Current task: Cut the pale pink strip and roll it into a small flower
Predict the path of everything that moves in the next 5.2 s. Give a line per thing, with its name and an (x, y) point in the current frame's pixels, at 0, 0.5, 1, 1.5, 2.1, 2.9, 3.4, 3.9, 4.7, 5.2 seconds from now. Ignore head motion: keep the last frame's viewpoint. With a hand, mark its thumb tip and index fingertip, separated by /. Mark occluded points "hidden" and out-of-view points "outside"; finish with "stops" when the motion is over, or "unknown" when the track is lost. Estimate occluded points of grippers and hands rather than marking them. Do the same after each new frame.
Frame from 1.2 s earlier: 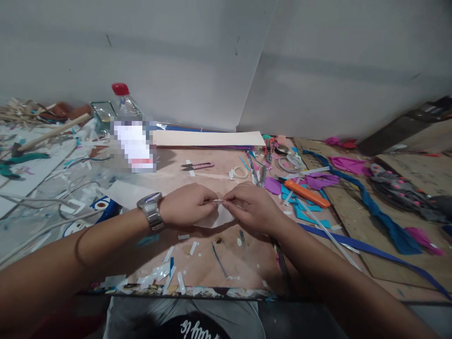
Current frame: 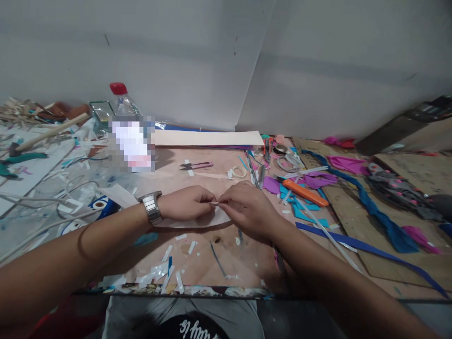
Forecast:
pale pink paper strip: (169, 224) (169, 223) (169, 223) (169, 222) (131, 198) (132, 196) (132, 196) (134, 195) (157, 189) (157, 189)
left hand: (215, 209)/(213, 218) (209, 209)/(214, 216) (220, 201)/(216, 211) (221, 203)/(211, 212) (221, 199)/(216, 204) (222, 201)/(215, 206) (221, 200)/(215, 206) (220, 200)/(214, 206) (224, 203)/(220, 203) (222, 203)/(218, 204)

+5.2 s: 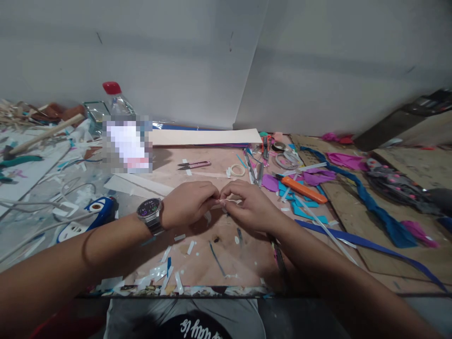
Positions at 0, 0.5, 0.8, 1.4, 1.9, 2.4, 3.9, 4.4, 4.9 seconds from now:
pale pink paper strip: (154, 189) (155, 189) (154, 187) (150, 184) (139, 191) (135, 193) (119, 200) (121, 201) (124, 201)
left hand: (220, 202)/(217, 203) (222, 203)/(216, 205) (215, 198)/(208, 202) (200, 190)/(199, 195) (221, 207)/(208, 216) (218, 209)/(204, 219) (198, 199)/(196, 203) (202, 203)/(204, 212) (219, 202)/(209, 211)

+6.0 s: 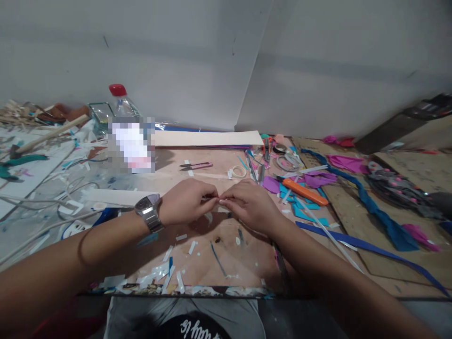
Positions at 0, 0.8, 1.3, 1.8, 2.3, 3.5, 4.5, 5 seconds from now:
left hand: (219, 200)/(214, 205) (221, 200)/(217, 204) (217, 209)/(213, 212) (215, 214)/(213, 214) (220, 206)/(213, 212) (216, 218)/(210, 219) (213, 206)/(207, 211) (209, 204)/(204, 208)

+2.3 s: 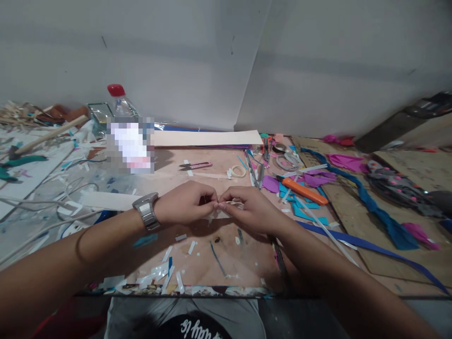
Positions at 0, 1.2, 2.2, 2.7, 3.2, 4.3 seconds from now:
pale pink paper strip: (129, 202) (128, 199) (132, 193) (132, 192) (134, 193) (153, 195)
left hand: (219, 206)/(213, 212) (215, 217)/(209, 219) (212, 206)/(206, 210) (208, 204)/(203, 208) (216, 206)/(210, 211) (219, 211)/(213, 215)
right hand: (221, 205)/(219, 208) (221, 207)/(223, 211) (224, 194)/(224, 205) (221, 204)/(221, 205) (222, 204)/(222, 207) (229, 210)/(224, 212)

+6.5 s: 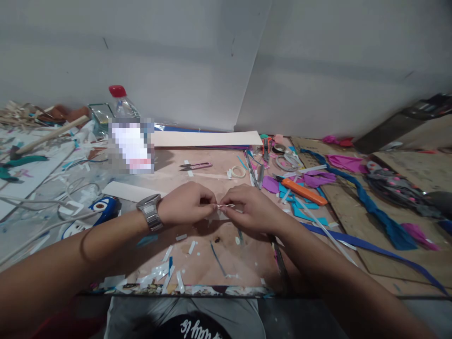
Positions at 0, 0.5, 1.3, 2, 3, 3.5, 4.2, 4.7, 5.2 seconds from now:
pale pink paper strip: (141, 194) (142, 194) (141, 193) (155, 197) (133, 192) (155, 181) (152, 184) (199, 182) (185, 201)
left hand: (216, 207)/(211, 216) (217, 208)/(214, 213) (217, 203)/(212, 210) (218, 206)/(216, 208) (211, 198)/(208, 203) (199, 185)/(196, 191) (201, 190)/(199, 192) (191, 177)/(193, 172) (177, 214)/(186, 201)
right hand: (223, 208)/(220, 210) (223, 206)/(220, 207) (222, 204)/(220, 206) (227, 205)/(224, 208) (230, 202)/(228, 206) (233, 191)/(233, 197) (231, 188)/(232, 194) (242, 177)/(239, 180) (262, 162)/(258, 166)

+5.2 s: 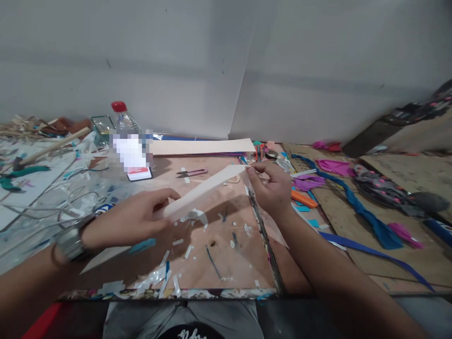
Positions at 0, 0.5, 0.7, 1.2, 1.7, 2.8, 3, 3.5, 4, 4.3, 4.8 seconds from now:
pale pink paper strip: (180, 205) (162, 188) (169, 192) (151, 199) (158, 217) (131, 200) (137, 203) (136, 202) stops
left hand: (173, 218)/(181, 206) (134, 202)/(142, 186) (159, 204)/(169, 186) (217, 196)/(211, 200) (213, 215)/(204, 223) (204, 219)/(204, 214) (213, 213)/(210, 215) (214, 209)/(207, 217) (216, 211)/(205, 220) (215, 210)/(204, 218) (215, 208)/(209, 216)
right hand: (251, 168)/(247, 171) (245, 172)/(243, 175) (235, 181)/(234, 184) (226, 194)/(225, 196) (226, 206)/(225, 210) (220, 211)/(220, 214) (218, 212)/(218, 215) (214, 208)/(214, 209) (211, 210)/(212, 214) (212, 209)/(213, 212) (213, 206)/(212, 207)

